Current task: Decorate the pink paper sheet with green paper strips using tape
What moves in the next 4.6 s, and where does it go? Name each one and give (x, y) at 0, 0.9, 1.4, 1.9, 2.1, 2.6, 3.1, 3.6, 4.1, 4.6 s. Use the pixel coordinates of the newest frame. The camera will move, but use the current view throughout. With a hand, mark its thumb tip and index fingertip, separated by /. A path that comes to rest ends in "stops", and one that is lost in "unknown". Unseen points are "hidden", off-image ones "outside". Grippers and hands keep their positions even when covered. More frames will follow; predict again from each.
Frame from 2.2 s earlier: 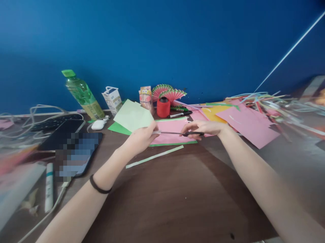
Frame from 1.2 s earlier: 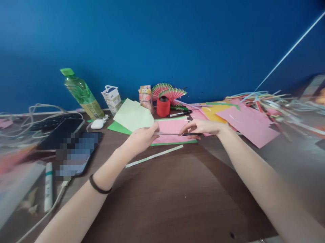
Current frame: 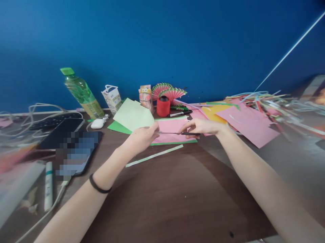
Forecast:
black-handled scissors: (178, 133) (179, 134) (183, 135) (185, 132) (187, 131) (184, 132) stops
right hand: (186, 136)/(178, 135) (185, 138)/(179, 137) (187, 140)/(184, 139) (189, 137)/(185, 136) (192, 136)/(186, 136) (188, 137)/(183, 137) stops

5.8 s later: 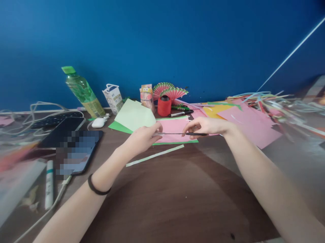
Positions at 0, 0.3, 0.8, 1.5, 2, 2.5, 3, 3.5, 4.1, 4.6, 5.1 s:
black-handled scissors: (184, 134) (184, 134) (184, 123) (184, 129) stops
white tape roll: (154, 134) (154, 134) (155, 128) (159, 125) (163, 126) (162, 126) (164, 128) (165, 129) (166, 130) stops
left hand: (161, 137)/(161, 133) (160, 137)/(161, 133) (161, 132)/(159, 127) (163, 127)/(162, 122) (170, 131)/(167, 124) (166, 126)/(164, 127) (169, 132)/(168, 123) (170, 130)/(172, 122) (170, 129)/(173, 122) (172, 131)/(175, 124) (172, 130)/(176, 122)
right hand: (188, 138)/(183, 137) (188, 138)/(183, 137) (186, 128)/(184, 126) (178, 121)/(175, 121) (168, 128)/(168, 126) (166, 130)/(169, 130) (169, 126)/(172, 128) (169, 128)/(175, 129) (168, 126)/(177, 120) (170, 127)/(174, 122) (169, 128)/(173, 121)

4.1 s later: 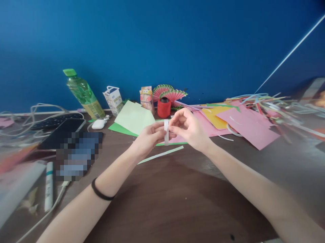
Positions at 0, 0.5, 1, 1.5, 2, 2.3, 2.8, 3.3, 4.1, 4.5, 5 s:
white tape roll: (167, 132) (166, 133) (166, 133) (163, 131) (169, 137) (169, 137) (168, 135) (168, 136) (167, 134) (156, 136) (143, 139)
small white tape piece: hidden hidden hidden hidden hidden hidden hidden hidden (171, 124) (165, 129) (165, 126)
left hand: (170, 130)/(173, 124) (172, 132)/(175, 126) (172, 131)/(176, 124) (169, 131)/(173, 121) (174, 136)/(182, 129) (174, 134)/(179, 130) (172, 135)/(174, 125) (172, 134)/(173, 125) (169, 134)/(171, 126) unknown
right hand: (168, 128)/(176, 122) (170, 128)/(174, 123) (169, 129)/(173, 123) (167, 132)/(172, 126) (173, 125)/(178, 118) (171, 127)/(176, 120) (171, 128)/(176, 124) (171, 129)/(177, 124) (175, 122)/(183, 118) (175, 122)/(179, 120) (176, 123)/(179, 120)

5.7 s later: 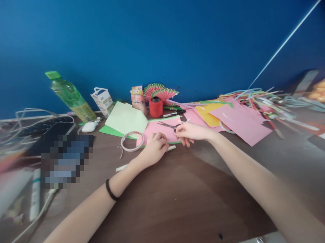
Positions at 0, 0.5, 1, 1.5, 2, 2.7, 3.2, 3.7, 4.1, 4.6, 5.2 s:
small white tape piece: (167, 144) (172, 147) stops
right hand: (175, 137)/(178, 140) (174, 144)/(181, 146) (174, 146)/(181, 146) (176, 147)/(182, 146) (176, 146)/(181, 147) (175, 147)/(181, 147) (176, 146)/(181, 147) (176, 146)/(181, 147) (175, 147)/(181, 147) stops

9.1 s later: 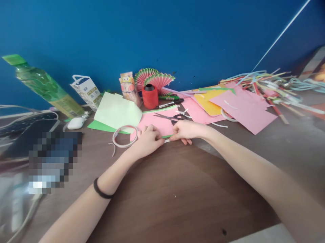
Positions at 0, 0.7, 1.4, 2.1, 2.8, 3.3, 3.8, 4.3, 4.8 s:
long light green paper strip: (143, 152) (143, 152) (141, 150) (141, 165) (148, 167) (148, 169) (145, 168) (143, 164) (144, 167)
small white tape piece: (167, 140) (167, 141) (165, 141) (163, 134) (163, 132) (165, 130) (165, 132) (161, 127) (158, 132)
left hand: (163, 140)/(160, 145) (162, 141)/(159, 145) (157, 141)/(157, 142) (163, 143)/(161, 143) (166, 136)/(164, 140) (168, 136)/(165, 141) (168, 135)/(165, 141) (162, 133)/(162, 136) (161, 132)/(161, 134)
right hand: (170, 142)/(179, 140) (171, 142)/(180, 140) (171, 142)/(180, 140) (165, 128)/(167, 131) (162, 127)/(169, 132) (163, 121)/(169, 131) (162, 125)/(168, 137) (168, 121)/(169, 131) (162, 132)/(158, 131)

